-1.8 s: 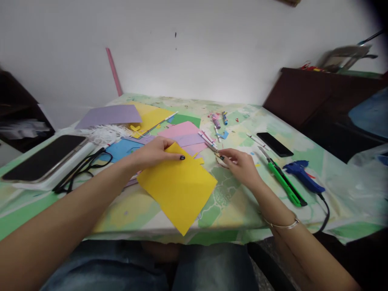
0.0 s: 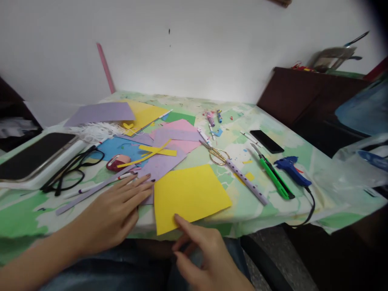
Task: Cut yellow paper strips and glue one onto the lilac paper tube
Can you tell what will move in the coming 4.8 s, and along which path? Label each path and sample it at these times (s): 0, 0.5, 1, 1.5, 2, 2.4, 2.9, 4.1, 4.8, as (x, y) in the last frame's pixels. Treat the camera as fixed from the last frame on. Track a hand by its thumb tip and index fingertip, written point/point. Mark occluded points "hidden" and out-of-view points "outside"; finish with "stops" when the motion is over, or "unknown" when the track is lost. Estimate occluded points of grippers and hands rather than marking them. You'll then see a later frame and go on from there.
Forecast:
yellow paper sheet: (189, 196) (187, 192) (195, 183) (194, 183) (193, 182) (194, 172) (193, 179) stops
left hand: (138, 207)/(157, 192) (150, 235)/(169, 224) (171, 212)/(175, 209) (184, 208)/(185, 214) (186, 206)/(186, 210) (201, 245)/(214, 225) unknown
right hand: (182, 253)/(176, 213) (215, 217)/(206, 210) (205, 208)/(199, 206) (203, 206)/(201, 209) (206, 203)/(203, 207) (213, 181)/(210, 185) (204, 192)/(201, 200) (207, 199)/(202, 202) (202, 202)/(198, 203)

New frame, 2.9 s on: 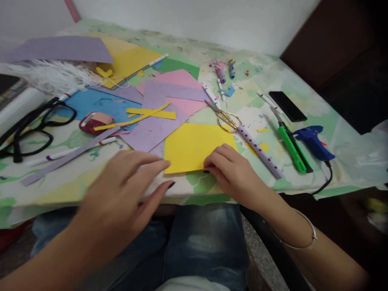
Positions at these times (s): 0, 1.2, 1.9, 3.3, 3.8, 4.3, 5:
right hand: (212, 164)/(207, 172) (213, 171)/(208, 174) (207, 174)/(202, 175) (209, 173)/(205, 174) (210, 172)/(207, 174) (208, 172)/(206, 175) (215, 172)/(210, 176)

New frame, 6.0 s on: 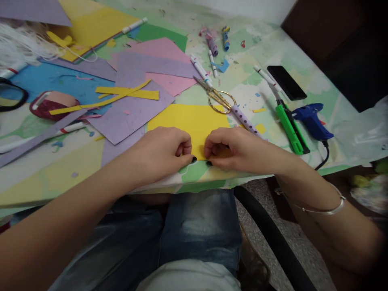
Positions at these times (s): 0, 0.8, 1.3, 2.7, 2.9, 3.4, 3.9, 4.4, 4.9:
left hand: (187, 156)/(186, 159) (197, 158)/(197, 161) (198, 159)/(197, 161) (204, 157)/(203, 159) (209, 157)/(208, 158) (209, 155)/(217, 156) (210, 155)/(221, 155) (205, 156)/(225, 162) (207, 155)/(226, 160)
right hand: (216, 159)/(207, 159) (218, 158)/(216, 162) (221, 158)/(215, 160) (226, 157)/(220, 158) (225, 158)/(219, 157) (228, 156)/(223, 157) (233, 158)/(227, 156) (234, 154)/(232, 156) (239, 153)/(238, 155)

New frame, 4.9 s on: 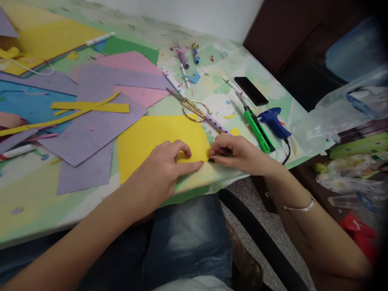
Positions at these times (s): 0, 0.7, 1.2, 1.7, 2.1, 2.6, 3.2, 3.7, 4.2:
left hand: (183, 165)/(203, 167) (189, 170)/(205, 162) (183, 164)/(208, 162) (158, 174)/(175, 165) (182, 202)/(181, 176) (179, 195)/(179, 172) (148, 201)/(143, 179) (166, 210)/(154, 176) (156, 201)/(158, 172)
right hand: (214, 159)/(213, 160) (217, 157)/(221, 157) (226, 157)/(217, 155) (220, 164)/(214, 156) (189, 194)/(183, 171) (189, 188)/(181, 171) (187, 189)/(188, 166) (184, 198)/(181, 168) (199, 187)/(192, 162)

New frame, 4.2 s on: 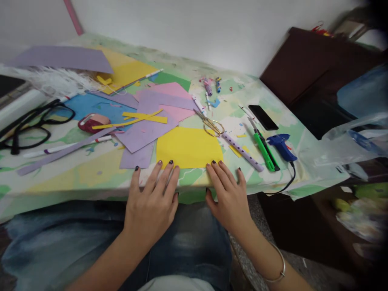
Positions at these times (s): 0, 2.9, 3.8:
green utility knife: (264, 149) (261, 145) (267, 191)
left hand: (177, 191)/(182, 169) (150, 193)/(161, 175) (194, 171)/(205, 153)
right hand: (209, 189)/(206, 167) (264, 156)/(266, 149) (285, 204)/(278, 190)

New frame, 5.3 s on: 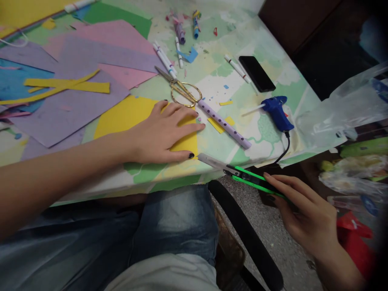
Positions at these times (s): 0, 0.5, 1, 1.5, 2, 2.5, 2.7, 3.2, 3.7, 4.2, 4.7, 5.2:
green utility knife: (247, 178) (246, 177) (245, 176) (243, 175) (241, 175) (241, 176) (243, 175) (248, 167) stops
left hand: (191, 154)/(206, 129) (192, 154)/(206, 130) (193, 154)/(206, 130) (193, 155)/(206, 130) (193, 154)/(206, 129) (193, 154)/(205, 129) (193, 146)/(203, 127) (196, 135)/(200, 113) (183, 151)/(199, 127) (183, 151)/(202, 129) (187, 148)/(204, 130) (188, 147)/(207, 131)
right hand: (275, 194)/(266, 177) (273, 194)/(263, 176) (272, 193)/(263, 176) (270, 192)/(260, 175) (268, 191)/(257, 175) (267, 193)/(257, 175) (269, 190)/(260, 172) (269, 182)/(263, 167) (273, 183)/(265, 167) stops

